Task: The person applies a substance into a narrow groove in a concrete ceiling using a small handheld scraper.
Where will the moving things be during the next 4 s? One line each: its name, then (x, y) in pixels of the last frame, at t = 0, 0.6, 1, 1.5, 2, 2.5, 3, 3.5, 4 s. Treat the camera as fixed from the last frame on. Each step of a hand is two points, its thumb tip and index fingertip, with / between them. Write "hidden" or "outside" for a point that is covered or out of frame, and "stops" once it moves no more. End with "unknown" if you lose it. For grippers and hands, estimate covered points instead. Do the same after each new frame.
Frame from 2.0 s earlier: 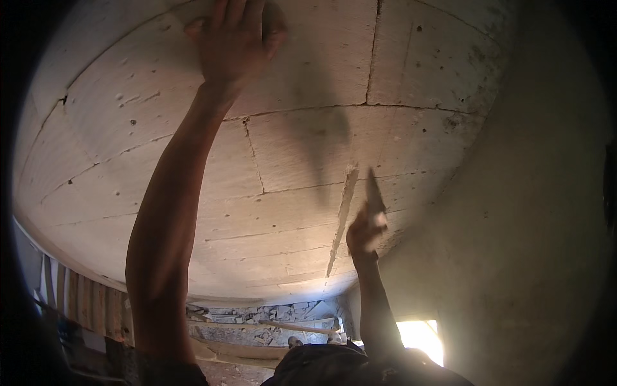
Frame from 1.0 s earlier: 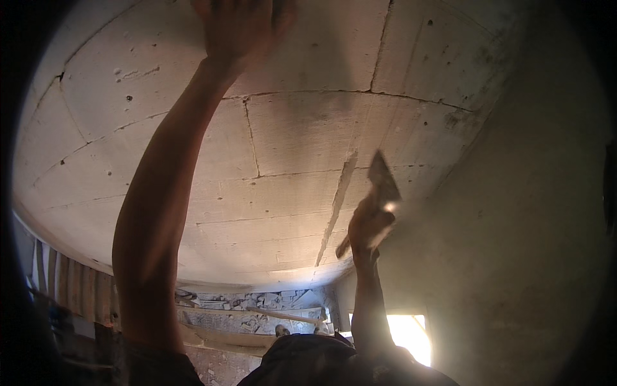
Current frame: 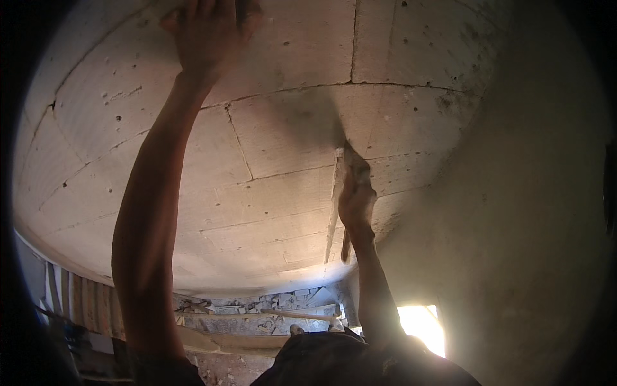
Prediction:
hatchet with metal blade and wooden handle: (358, 171) (384, 186) (391, 187) (375, 179) (356, 172) (359, 178) (364, 189) (387, 186) (357, 172)
right hand: (350, 173)/(353, 165) (366, 185)/(371, 174) (363, 186)/(362, 175) (361, 185)/(360, 181) (353, 172)/(356, 162) (351, 183)/(355, 166) (348, 188)/(354, 185) (363, 183)/(365, 177) (348, 175)/(348, 180)

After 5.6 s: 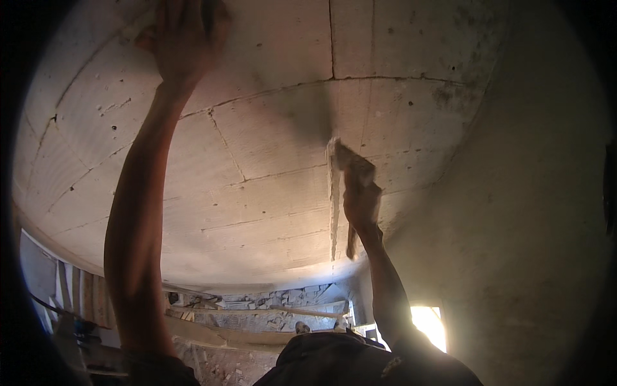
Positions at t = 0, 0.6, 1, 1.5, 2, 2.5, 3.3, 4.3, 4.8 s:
hatchet with metal blade and wooden handle: (358, 166) (353, 168) (360, 167) (383, 181) (355, 169) (353, 171) (353, 176) (347, 179) (351, 213)
left hand: (211, 9)/outside (219, 5)/outside (225, 7)/outside (224, 8)/outside (225, 5)/outside (231, 4)/outside (234, 8)/outside (228, 6)/outside (223, 8)/outside
right hand: (346, 177)/(350, 171) (347, 174)/(349, 169) (351, 171)/(354, 170) (355, 178)/(359, 175) (343, 173)/(348, 169) (345, 175)/(353, 166) (348, 180)/(351, 171) (338, 182)/(344, 176) (345, 215)/(349, 211)

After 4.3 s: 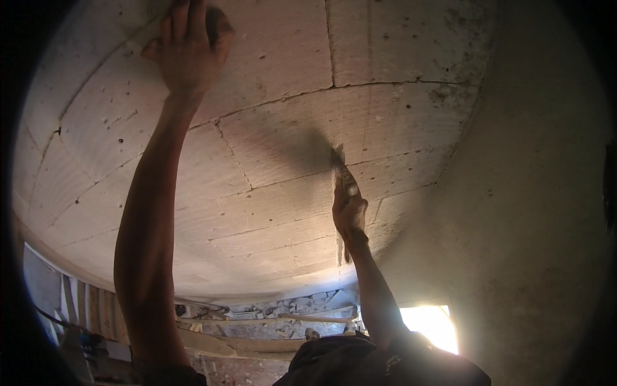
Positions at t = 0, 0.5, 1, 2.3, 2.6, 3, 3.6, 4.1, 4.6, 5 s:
hatchet with metal blade and wooden handle: (348, 183) (354, 217) hidden (371, 165) (358, 160) (375, 167) (360, 151) (372, 131) (364, 129) (359, 140)
left hand: (225, 21)/outside (220, 24)/outside (211, 27)/outside (233, 31)/outside (235, 25)/outside (242, 32)/outside (246, 29)/outside (248, 30)/outside (251, 26)/outside (251, 25)/outside
right hand: (340, 187)/(345, 180) (348, 219)/(351, 214) (389, 359)/(388, 349) (352, 194)/(360, 176) (351, 186)/(357, 173) (353, 192)/(357, 184) (355, 173)/(360, 169) (358, 155)/(360, 154) (355, 147)/(358, 157) (348, 164)/(353, 170)

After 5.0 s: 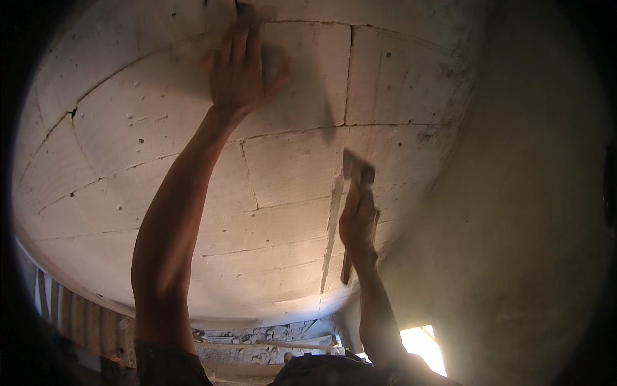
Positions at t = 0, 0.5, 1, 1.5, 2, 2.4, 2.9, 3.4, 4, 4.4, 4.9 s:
hatchet with metal blade and wooden handle: (360, 172) (347, 188) (393, 205) (367, 208) (343, 196) (350, 199) (369, 211) (343, 194) (369, 206) (351, 193) (350, 199)
right hand: (350, 191)/(352, 197) (340, 201)/(342, 208) (359, 214)/(364, 214) (348, 217)/(352, 215) (339, 215)/(344, 214) (348, 212)/(348, 216) (352, 214)/(348, 221) (343, 208)/(344, 213) (353, 213)/(353, 213) (346, 211)/(350, 212) (344, 209)/(347, 216)

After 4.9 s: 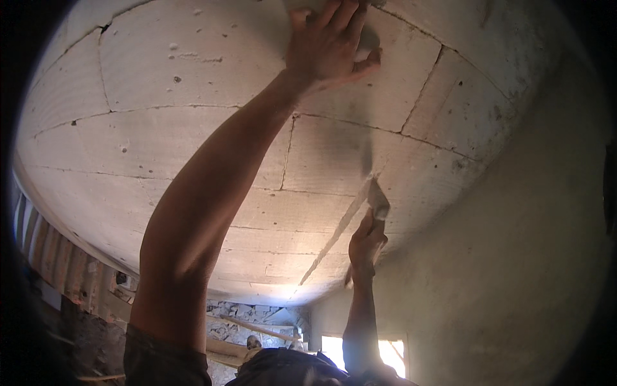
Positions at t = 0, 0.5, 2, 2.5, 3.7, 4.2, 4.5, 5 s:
hatchet with metal blade and wooden handle: (378, 203) (402, 219) (386, 198) (382, 199) (370, 198) (423, 217) (376, 201) (404, 211)
left hand: (377, 49)/outside (382, 52)/outside (380, 48)/outside (365, 51)/outside (368, 45)/outside (367, 44)/outside (368, 43)/outside (362, 41)/outside
right hand: (370, 211)/(369, 218) (377, 218)/(378, 220) (371, 212)/(377, 211) (372, 209)/(370, 212) (361, 208)/(360, 213) (394, 221)/(394, 219) (374, 213)/(371, 214) (386, 215)/(383, 217)

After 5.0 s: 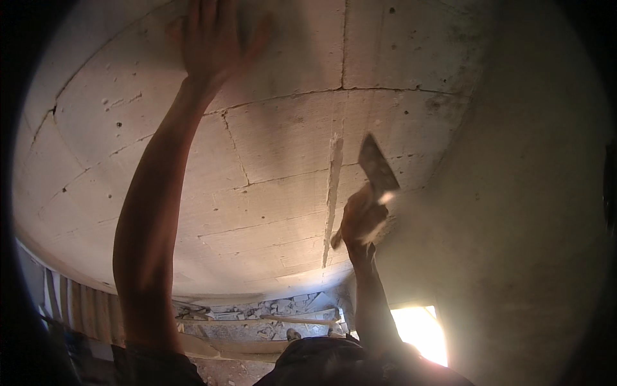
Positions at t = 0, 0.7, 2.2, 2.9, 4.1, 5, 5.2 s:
hatchet with metal blade and wooden handle: (379, 175) (360, 161) (363, 173) (364, 164) (358, 161) (388, 176) (356, 157)
left hand: (260, 18)/outside (256, 21)/outside (261, 22)/outside (269, 22)/outside (272, 19)/outside (277, 21)/outside (266, 23)/outside
right hand: (357, 185)/(358, 187) (350, 176)/(351, 175) (346, 181)/(354, 183) (351, 175)/(354, 178) (348, 182)/(349, 191) (358, 180)/(358, 183) (350, 175)/(351, 182)

